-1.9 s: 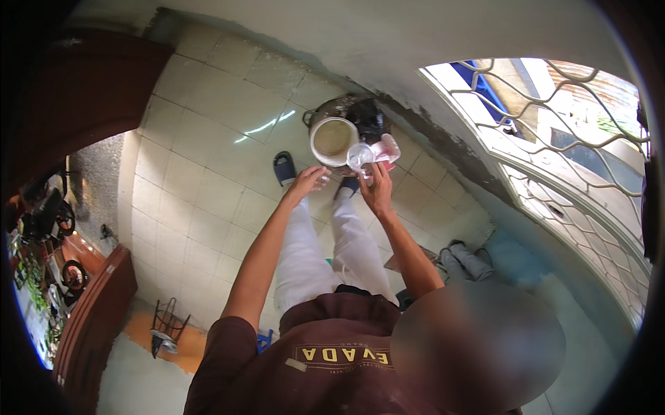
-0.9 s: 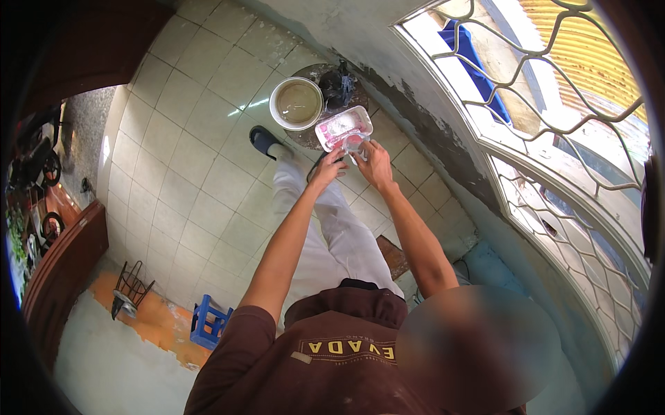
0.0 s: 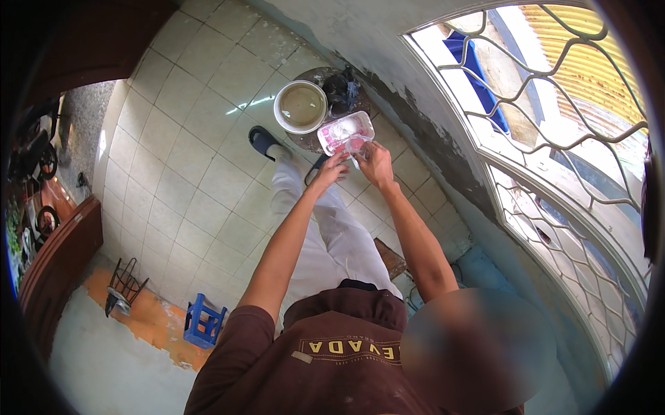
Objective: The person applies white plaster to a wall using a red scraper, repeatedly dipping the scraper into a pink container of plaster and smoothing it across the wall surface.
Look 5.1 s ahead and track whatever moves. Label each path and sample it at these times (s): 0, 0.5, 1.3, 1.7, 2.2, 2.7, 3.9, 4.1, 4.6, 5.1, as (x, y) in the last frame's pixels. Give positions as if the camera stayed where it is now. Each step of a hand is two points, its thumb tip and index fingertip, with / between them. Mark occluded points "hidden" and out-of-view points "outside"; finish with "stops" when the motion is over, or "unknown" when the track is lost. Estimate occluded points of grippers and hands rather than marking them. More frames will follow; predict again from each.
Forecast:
clear plastic cup: (356, 147) (358, 145) (359, 141) (359, 142) (359, 141) (359, 140) (303, 103) (303, 103) (303, 103) hidden
pink rectangular plaster container: (345, 133) (345, 133) (345, 133) (345, 133) (345, 133) (345, 133) (345, 133) (345, 131) (352, 140) (343, 203)
red plaster scraper: (350, 146) (350, 146) (350, 146) (350, 146) (350, 146) (350, 146) (350, 146) (348, 148) (358, 155) (383, 215)
left hand: (348, 167)/(347, 151) (349, 165)/(349, 150) (350, 164)/(350, 148) (351, 165)/(350, 147) (350, 166)/(350, 147) (351, 168)/(351, 147) (285, 152)/(290, 150) (292, 156)/(296, 154) (296, 157)/(300, 158) (299, 129)/(348, 124)
right hand: (356, 154)/(363, 150) (357, 152)/(363, 147) (357, 148)/(364, 142) (357, 147)/(364, 142) (356, 147)/(363, 143) (356, 146)/(363, 142) (341, 149)/(354, 154) (347, 152)/(350, 159) (354, 156)/(362, 152) (381, 217)/(391, 200)

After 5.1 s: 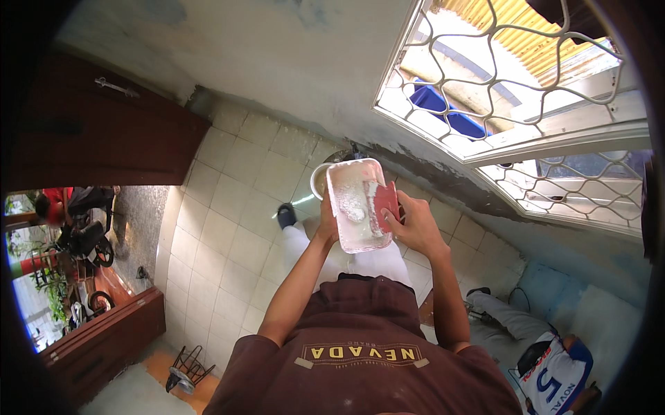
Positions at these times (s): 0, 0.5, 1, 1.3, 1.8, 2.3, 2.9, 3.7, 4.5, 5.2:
pink rectangular plaster container: (359, 205) (271, 179) (227, 166) (220, 167) (216, 157) (217, 151) (220, 147) (224, 143) (211, 144) (221, 143)
red plaster scraper: (383, 205) (282, 171) (220, 159) (208, 142) (182, 155) (198, 142) (199, 130) (189, 137) (200, 126) (189, 138)
left hand: (328, 181)/(356, 174) (231, 158)/(269, 145) (200, 144)/(230, 134) (193, 142)/(220, 133) (185, 136)/(216, 127) (190, 129)/(217, 118) (193, 125)/(219, 115) (192, 124)/(223, 116) (186, 123)/(209, 111) (190, 126)/(214, 113)
right hand: (387, 213)/(391, 202) (284, 185)/(285, 169) (216, 171)/(220, 151) (205, 158)/(205, 133) (184, 165)/(186, 142) (196, 152)/(200, 134) (197, 138)/(203, 124) (187, 146)/(190, 132) (194, 140)/(202, 126) (187, 147)/(192, 134)

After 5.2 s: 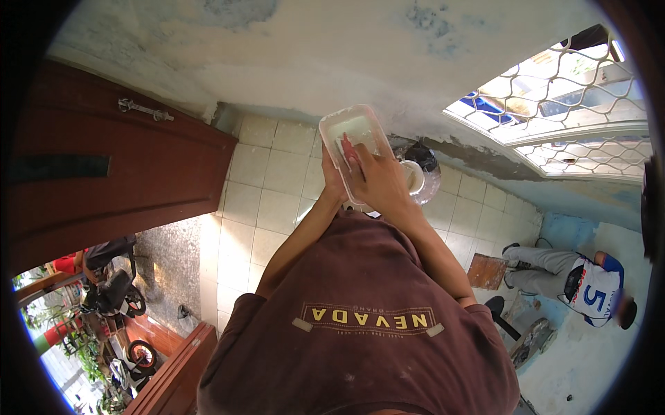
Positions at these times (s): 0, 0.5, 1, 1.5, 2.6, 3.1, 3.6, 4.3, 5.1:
pink rectangular plaster container: (357, 155) (353, 157) (349, 155) (354, 162) (343, 169) (339, 169) (343, 169) (325, 129) (291, 96)
red plaster scraper: (349, 153) (352, 153) (365, 146) (355, 149) (342, 164) (344, 159) (358, 150) (324, 113) (279, 83)
left hand: (319, 140)/(350, 125) (316, 139)/(350, 127) (321, 137)/(351, 124) (316, 142)/(351, 131) (306, 155)/(339, 140) (306, 153)/(334, 137) (311, 154)/(340, 138) (287, 116)/(318, 98) (256, 89)/(281, 71)
right hand: (356, 162)/(360, 148) (360, 161)/(361, 143) (367, 159)/(372, 147) (359, 160)/(364, 152) (350, 175)/(353, 161) (351, 172)/(355, 160) (362, 161)/(369, 158) (333, 119)/(334, 106) (286, 90)/(288, 81)

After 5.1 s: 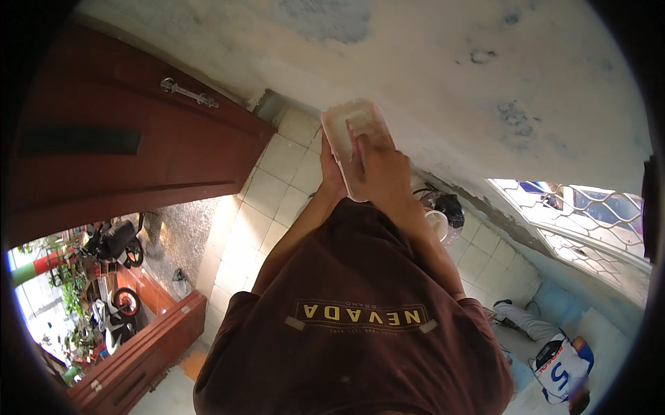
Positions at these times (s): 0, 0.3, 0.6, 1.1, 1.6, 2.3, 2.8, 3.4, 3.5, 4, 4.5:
pink rectangular plaster container: (357, 148) (325, 144) (308, 151) (296, 175) (284, 178) (272, 182) (283, 183) (273, 192) (273, 192) (277, 194) (288, 194)
red plaster scraper: (353, 141) (347, 127) (314, 148) (298, 156) (268, 173) (278, 169) (267, 175) (262, 187) (270, 185) (295, 194) (265, 192)
left hand: (323, 128)/(354, 115) (301, 120)/(334, 110) (286, 128)/(317, 121) (273, 145)/(308, 142) (257, 150)/(295, 149) (249, 152)/(286, 152) (256, 153)/(290, 153) (254, 164)/(280, 163) (254, 164)/(281, 163) (253, 164)/(294, 165) (260, 166)/(290, 170)
right hand: (358, 153)/(362, 141) (348, 139)/(356, 135) (314, 157)/(322, 155) (293, 171)/(299, 174) (270, 181)/(277, 177) (277, 181)/(287, 184) (266, 188)/(273, 181) (264, 199)/(273, 196) (269, 198)/(279, 196) (293, 203)/(302, 203) (266, 208)/(273, 204)

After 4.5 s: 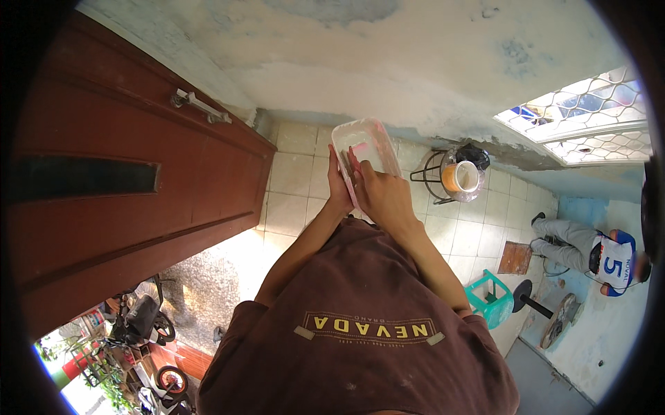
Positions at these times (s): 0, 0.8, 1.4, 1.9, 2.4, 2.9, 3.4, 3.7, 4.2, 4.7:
pink rectangular plaster container: (367, 166) (374, 164) (372, 165) (372, 166) (366, 165) (368, 163) (369, 164) (370, 163) (367, 165) (387, 160)
red plaster scraper: (353, 164) (385, 148) (363, 160) (367, 163) (365, 160) (365, 159) (392, 151) (378, 155) (380, 155) (385, 155)
left hand: (325, 149)/(361, 142) (338, 140)/(379, 136) (335, 142)/(374, 136) (337, 143)/(374, 138) (335, 148)/(365, 140) (333, 143)/(367, 138) (335, 142)/(373, 135) (335, 142)/(372, 136) (333, 141)/(373, 136) (350, 139)/(386, 134)
right hand: (360, 180)/(366, 173) (387, 164)/(395, 168) (371, 171)/(377, 169) (369, 175)/(377, 174) (370, 172)/(378, 172) (367, 170)/(377, 172) (391, 162)/(399, 168) (381, 165)/(390, 168) (384, 166)/(391, 167) (386, 175)/(393, 164)

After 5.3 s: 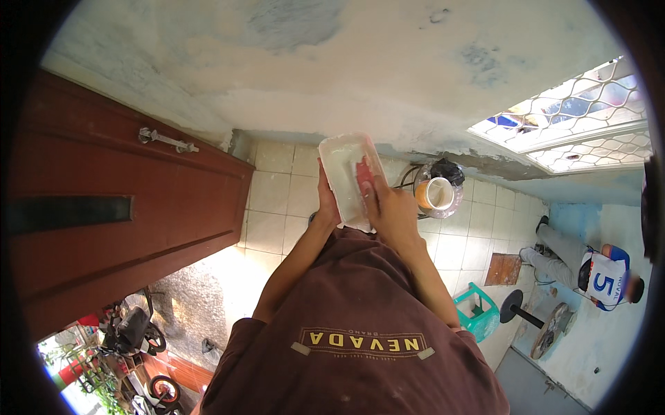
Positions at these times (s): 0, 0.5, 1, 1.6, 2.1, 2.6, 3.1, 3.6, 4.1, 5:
pink rectangular plaster container: (352, 181) (411, 180) (442, 193) (447, 200) (438, 204) (434, 196) (436, 203) (435, 195) (444, 197) (445, 196)
red plaster scraper: (364, 175) (459, 164) (483, 174) (472, 179) (467, 181) (474, 194) (456, 198) (473, 192) (473, 178) (472, 172)
left hand: (320, 161)/(353, 150) (382, 154)/(411, 152) (418, 168)/(438, 164) (425, 175)/(443, 168) (420, 176)/(435, 174) (406, 175)/(431, 169) (408, 178)/(430, 172) (414, 172)/(434, 161) (423, 172)/(440, 163) (425, 171)/(441, 165)
right hand: (368, 189)/(376, 190) (465, 165)/(465, 173) (491, 173)/(489, 182) (481, 173)/(480, 181) (476, 180)/(477, 183) (481, 197)/(478, 198) (466, 190)/(465, 197) (484, 189)/(481, 176) (482, 177)/(484, 163) (482, 169)/(482, 155)

